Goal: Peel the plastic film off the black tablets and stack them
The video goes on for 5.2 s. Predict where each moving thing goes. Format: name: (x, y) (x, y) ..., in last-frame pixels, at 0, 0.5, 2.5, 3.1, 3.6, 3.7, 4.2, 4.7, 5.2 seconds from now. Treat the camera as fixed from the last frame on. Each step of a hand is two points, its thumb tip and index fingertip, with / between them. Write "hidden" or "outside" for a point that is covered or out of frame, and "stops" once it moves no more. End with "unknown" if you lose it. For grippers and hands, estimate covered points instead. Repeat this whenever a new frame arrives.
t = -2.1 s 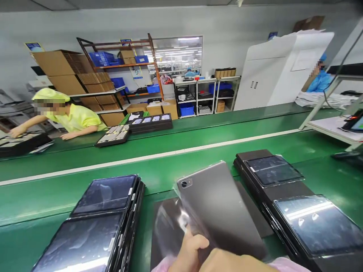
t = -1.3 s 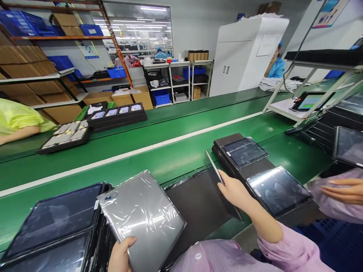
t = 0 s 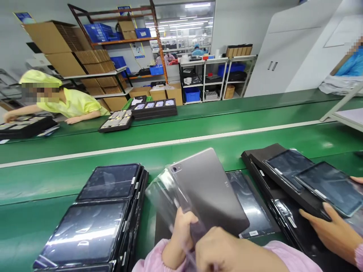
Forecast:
grey-backed black tablet: (247, 204) (247, 204) (247, 212) (328, 210) (326, 221) stops
grey-backed black tablet: (210, 193) (203, 189) (185, 190) (281, 159) (286, 164) stops
black foam tray: (210, 215) (210, 215) (213, 201) (301, 182) (301, 188) stops
black tablet: hidden hidden hidden (178, 196) (178, 220) (177, 221) (178, 222) (177, 217) (177, 217)
clear plastic film: hidden hidden hidden (185, 203) (185, 203) (185, 203) (173, 218) (168, 244) (175, 226)
clear plastic film: (173, 208) (202, 181) (185, 190) (281, 159) (286, 164) stops
left hand: (194, 219)/(191, 211) (208, 221)/(199, 192) unknown
right hand: (195, 258)/(202, 255) (206, 198)/(204, 187) (281, 207)/(279, 214) unknown

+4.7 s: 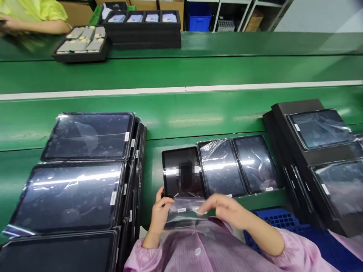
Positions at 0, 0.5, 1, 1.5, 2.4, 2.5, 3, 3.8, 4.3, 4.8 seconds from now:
clear plastic film: (184, 215) (186, 191) (178, 173) (185, 180) (185, 178) (185, 179) (185, 176) stops
clear plastic film: (222, 168) (222, 168) (222, 168) (222, 168) (222, 168) (222, 168) (217, 170) (210, 202) (206, 166) (201, 166)
left hand: (171, 200)/(171, 203) (169, 188)/(168, 191) (166, 182)/(166, 182) (169, 191)/(169, 192) (174, 180)/(175, 173) (179, 170)/(179, 162) (193, 171)/(191, 161) (206, 184)/(207, 184) (196, 166)/(204, 156) (198, 175)/(208, 177)
right hand: (211, 214)/(202, 220) (199, 191)/(195, 189) (200, 179)/(201, 178) (203, 189)/(205, 192) (199, 183)/(197, 170) (191, 175)/(189, 163) (220, 140)/(216, 134) (254, 182)/(242, 179) (231, 167)/(224, 156) (261, 142)/(254, 145)

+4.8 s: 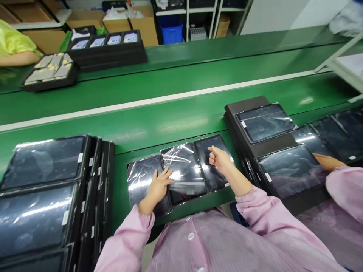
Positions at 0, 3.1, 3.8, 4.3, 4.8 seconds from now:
black tablet: (146, 187) (147, 197) (145, 201) (166, 194) (194, 169)
black tablet: (183, 173) (183, 173) (167, 187) (171, 189) (194, 161)
black tablet: (216, 162) (195, 177) (185, 180) (190, 184) (194, 155)
clear plastic film: (146, 187) (147, 198) (144, 202) hidden hidden
left hand: (163, 184)/(174, 184) (140, 193)/(129, 189) (136, 188)/(134, 190) (160, 180)/(167, 183) (185, 188)/(169, 174)
right hand: (212, 146)/(210, 148) (204, 169)/(204, 167) (190, 174)/(191, 172) (196, 178)/(198, 167) (197, 177)/(198, 171)

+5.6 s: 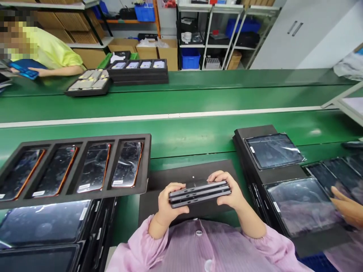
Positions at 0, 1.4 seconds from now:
black tablet: (201, 199) (200, 180)
black tablet: (200, 194) (200, 175)
black tablet: (200, 189) (199, 169)
left hand: (188, 215)/(180, 190) (182, 177)/(179, 171)
right hand: (219, 206)/(217, 184) (208, 191)/(209, 184)

